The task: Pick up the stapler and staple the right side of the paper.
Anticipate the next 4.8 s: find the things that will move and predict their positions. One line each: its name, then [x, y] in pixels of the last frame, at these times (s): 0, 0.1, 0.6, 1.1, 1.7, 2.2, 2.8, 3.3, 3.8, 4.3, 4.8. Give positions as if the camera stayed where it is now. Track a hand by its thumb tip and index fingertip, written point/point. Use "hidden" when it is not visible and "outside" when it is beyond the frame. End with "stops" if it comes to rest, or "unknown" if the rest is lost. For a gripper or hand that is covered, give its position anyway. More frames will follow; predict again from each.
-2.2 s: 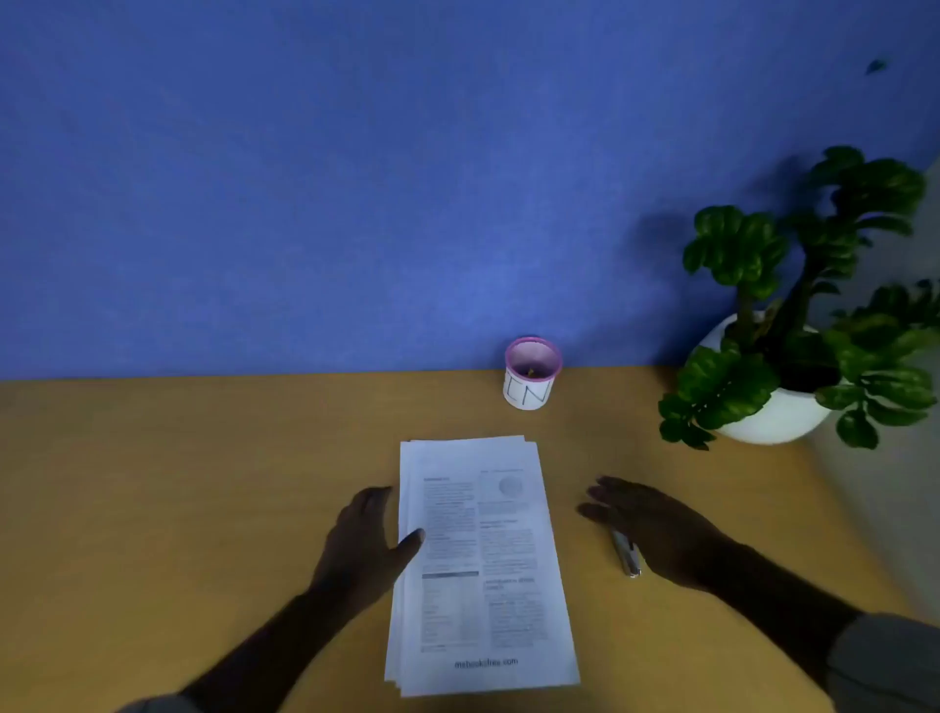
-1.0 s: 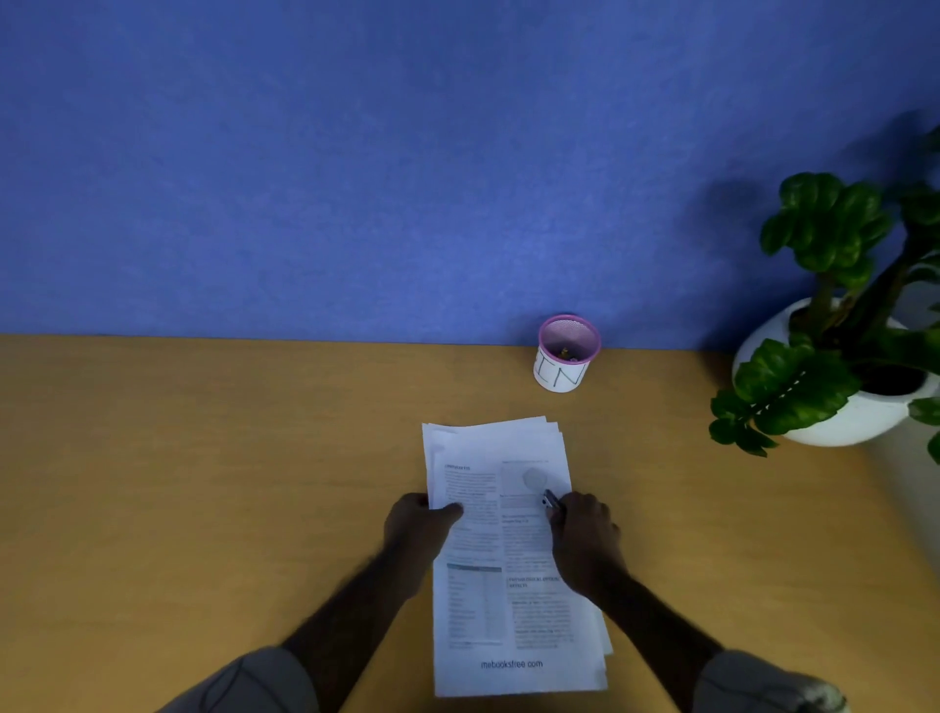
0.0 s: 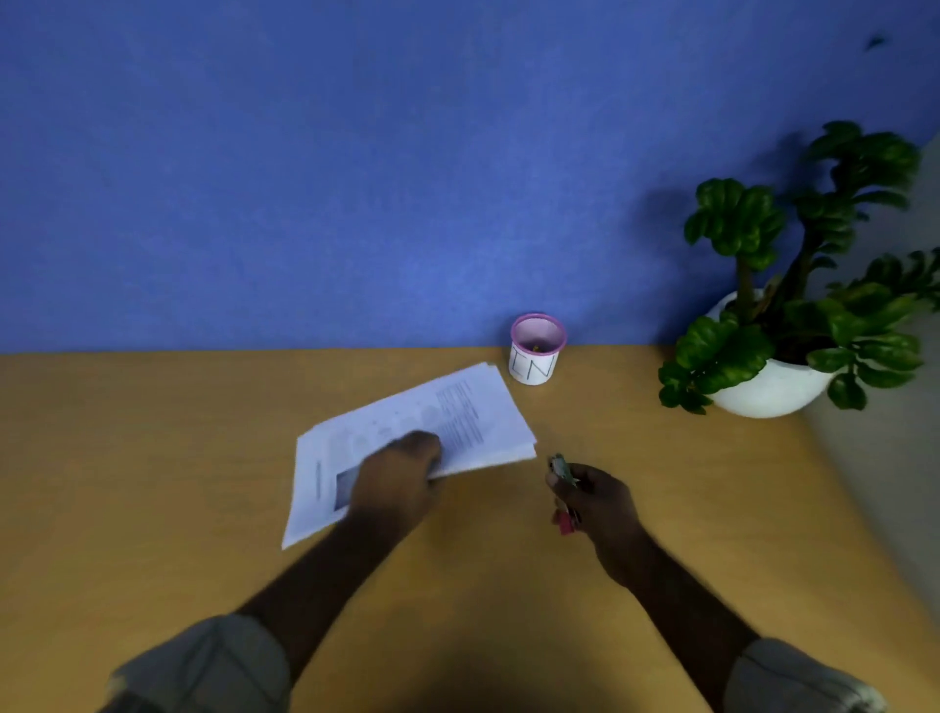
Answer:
stack of printed paper sheets: [404, 448] [416, 470] [419, 491] [434, 497] stops
small pink and metal stapler: [564, 492] [573, 502] [581, 549] [567, 540] [556, 537] [551, 536] [549, 539] [544, 538] [551, 532] [559, 541] [555, 533]
left hand: [428, 486]/[430, 465] [445, 512]/[447, 497] [486, 528]/[473, 484] [513, 536]/[512, 491] [527, 546]/[519, 494] [529, 544]/[519, 495] stops
right hand: [547, 475]/[550, 473] [561, 484]/[563, 482] [580, 529]/[576, 515] [560, 539]/[556, 519] [561, 550]/[547, 525] [562, 547]/[547, 525] [557, 549]/[547, 523] [550, 549]/[542, 524] [537, 530]/[537, 528] [542, 521]/[544, 521] [542, 535]/[537, 524]

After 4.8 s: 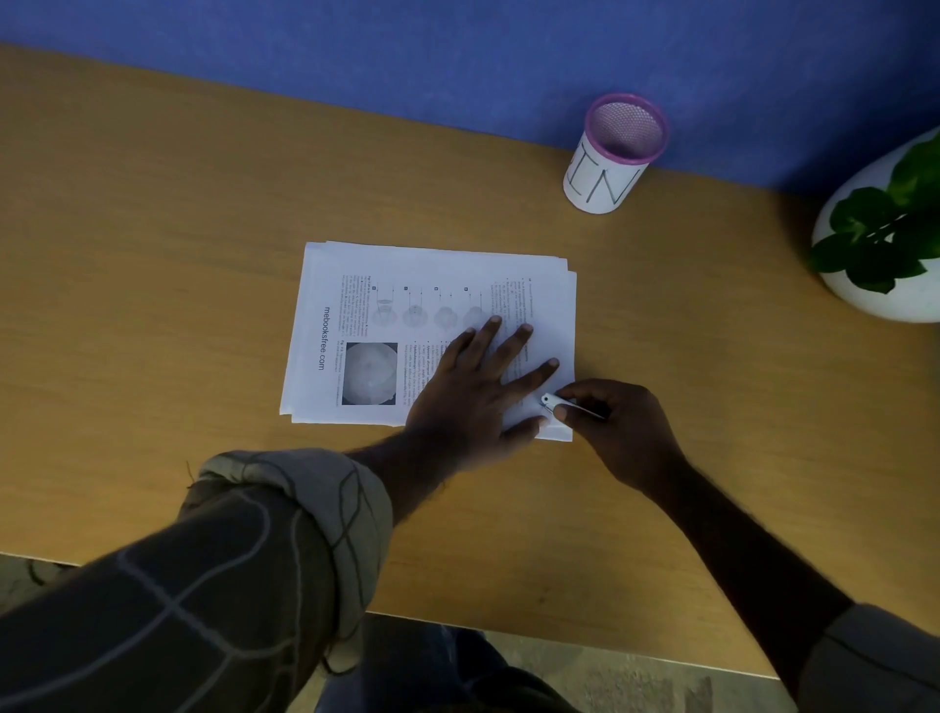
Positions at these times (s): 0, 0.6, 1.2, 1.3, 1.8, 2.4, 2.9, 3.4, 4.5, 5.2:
small pink and metal stapler: [574, 409] [582, 407] [566, 410] [567, 410] [562, 411] [551, 409] [566, 412] [560, 410] [552, 417] [561, 437]
right hand: [557, 407]/[554, 392] [574, 411]/[567, 388] [573, 420]/[562, 395] [572, 418]/[560, 394] [571, 423]/[561, 396] [565, 409]/[552, 388] [576, 420]/[568, 397] [570, 418]/[563, 396] [566, 414]/[556, 398] [584, 441]/[570, 418]

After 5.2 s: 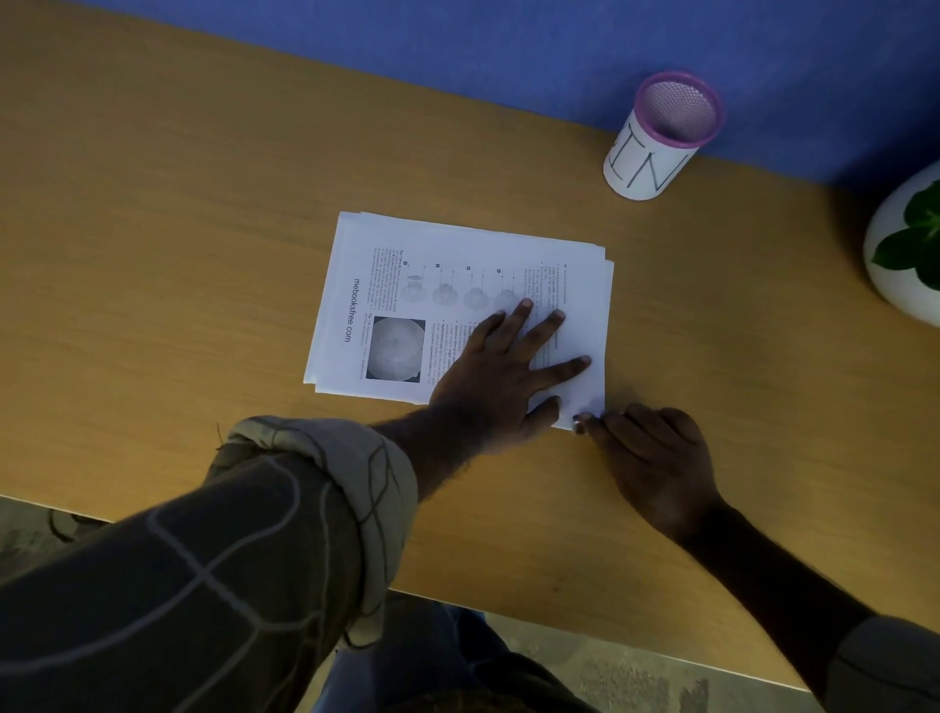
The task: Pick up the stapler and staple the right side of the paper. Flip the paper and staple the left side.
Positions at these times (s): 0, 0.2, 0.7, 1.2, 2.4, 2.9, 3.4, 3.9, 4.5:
stack of printed paper sheets: [463, 320] [463, 320] [463, 319] [460, 318] [521, 297] [446, 319] [467, 360] [456, 349] [453, 348]
small pink and metal stapler: [590, 426] [595, 411] [583, 408] [610, 410] [852, 510] [852, 510] [765, 427] [718, 383] [662, 348]
left hand: [555, 394]/[576, 353] [557, 395]/[577, 354] [555, 395]/[578, 355] [557, 397]/[581, 352] [538, 252]/[584, 240] [539, 209]/[550, 175] [562, 371]/[559, 320] [563, 379]/[570, 331] [586, 371]/[590, 314]
right hand: [609, 434]/[596, 409] [608, 424]/[601, 396] [600, 416]/[589, 394] [622, 418]/[612, 394] [653, 333]/[638, 313] [588, 370]/[573, 363] [626, 372]/[645, 373] [658, 395]/[668, 393] [621, 365]/[613, 343]

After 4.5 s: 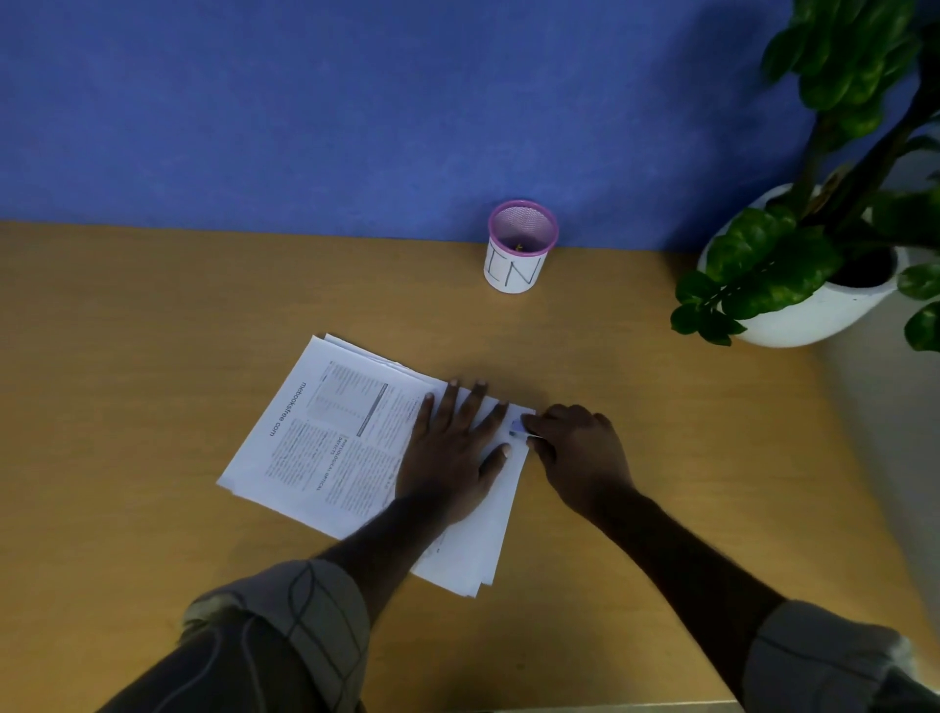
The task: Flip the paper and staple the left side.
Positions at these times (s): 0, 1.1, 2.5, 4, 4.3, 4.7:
small pink and metal stapler: [532, 435] [512, 429] [508, 434] [559, 415] [565, 425] [565, 425]
left hand: [506, 448]/[499, 397] [509, 445]/[498, 397] [506, 445]/[496, 399] [490, 447]/[475, 378] [487, 437]/[471, 377] [404, 410]/[386, 361]
right hand: [533, 437]/[522, 418] [524, 445]/[515, 420] [517, 431]/[509, 429] [553, 423]/[556, 403] [504, 445]/[504, 424] [499, 444]/[498, 442]

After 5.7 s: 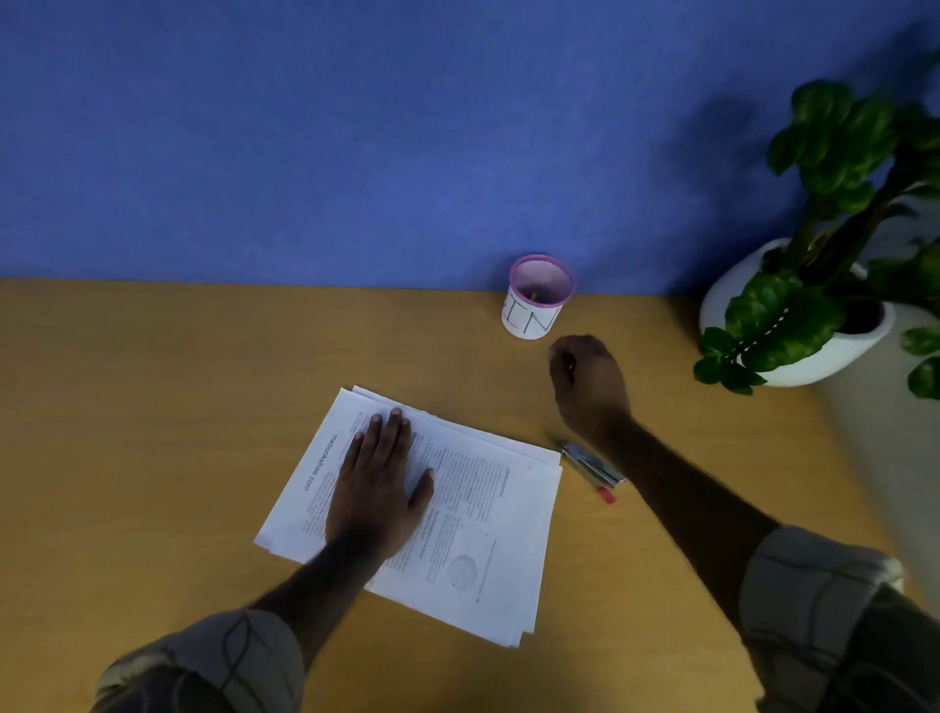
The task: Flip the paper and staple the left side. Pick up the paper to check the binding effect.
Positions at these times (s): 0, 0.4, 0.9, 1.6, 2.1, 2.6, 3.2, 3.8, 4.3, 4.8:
stack of printed paper sheets: [419, 507] [416, 508] [417, 508] [424, 524] [436, 544] [512, 400] [495, 436] [456, 359] [467, 450] [467, 427]
left hand: [426, 467]/[399, 415] [426, 467]/[400, 416] [427, 468]/[400, 416] [451, 480]/[443, 424] [436, 463]/[417, 458] [460, 398]/[457, 358] [437, 459]/[436, 436] [414, 409]/[415, 362] [356, 417]/[366, 391] [400, 479]/[388, 467]
right hand: [556, 355]/[551, 362] [569, 270]/[566, 279] [580, 275]/[568, 280] [568, 407]/[572, 391] [575, 449]/[596, 426] [564, 426]/[558, 387] [537, 471]/[541, 450] [540, 456]/[536, 398] [575, 442]/[568, 418] [537, 494]/[548, 464]

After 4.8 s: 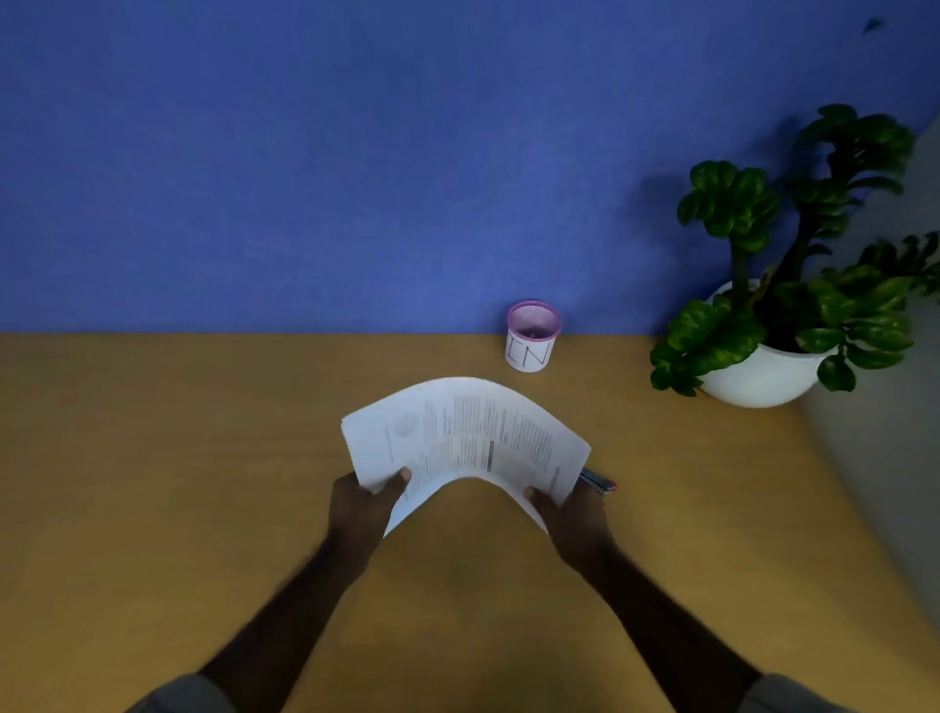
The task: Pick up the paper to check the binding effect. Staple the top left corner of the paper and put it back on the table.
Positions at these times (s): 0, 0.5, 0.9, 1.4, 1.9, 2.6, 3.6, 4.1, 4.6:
stack of printed paper sheets: [467, 431] [465, 427] [475, 403] [489, 371] [482, 438] [480, 459] [370, 478] [369, 502] [405, 461]
small pink and metal stapler: [595, 479] [595, 479] [595, 479] [595, 479] [595, 479] hidden [573, 488] [557, 526] [553, 401]
left hand: [412, 471]/[402, 460] [414, 456]/[400, 433] [426, 447]/[417, 441] [409, 411]/[404, 405] [410, 379]/[411, 368] [416, 361]/[429, 363] [388, 398]/[399, 412] [405, 423]/[414, 431] [434, 394]/[434, 408]
right hand: [528, 489]/[538, 465] [534, 493]/[548, 464] [533, 477]/[545, 457] [541, 470]/[546, 457] [540, 431]/[569, 360] [538, 425]/[525, 407] [567, 493]/[569, 458] [555, 533]/[541, 512] [545, 414]/[528, 400]

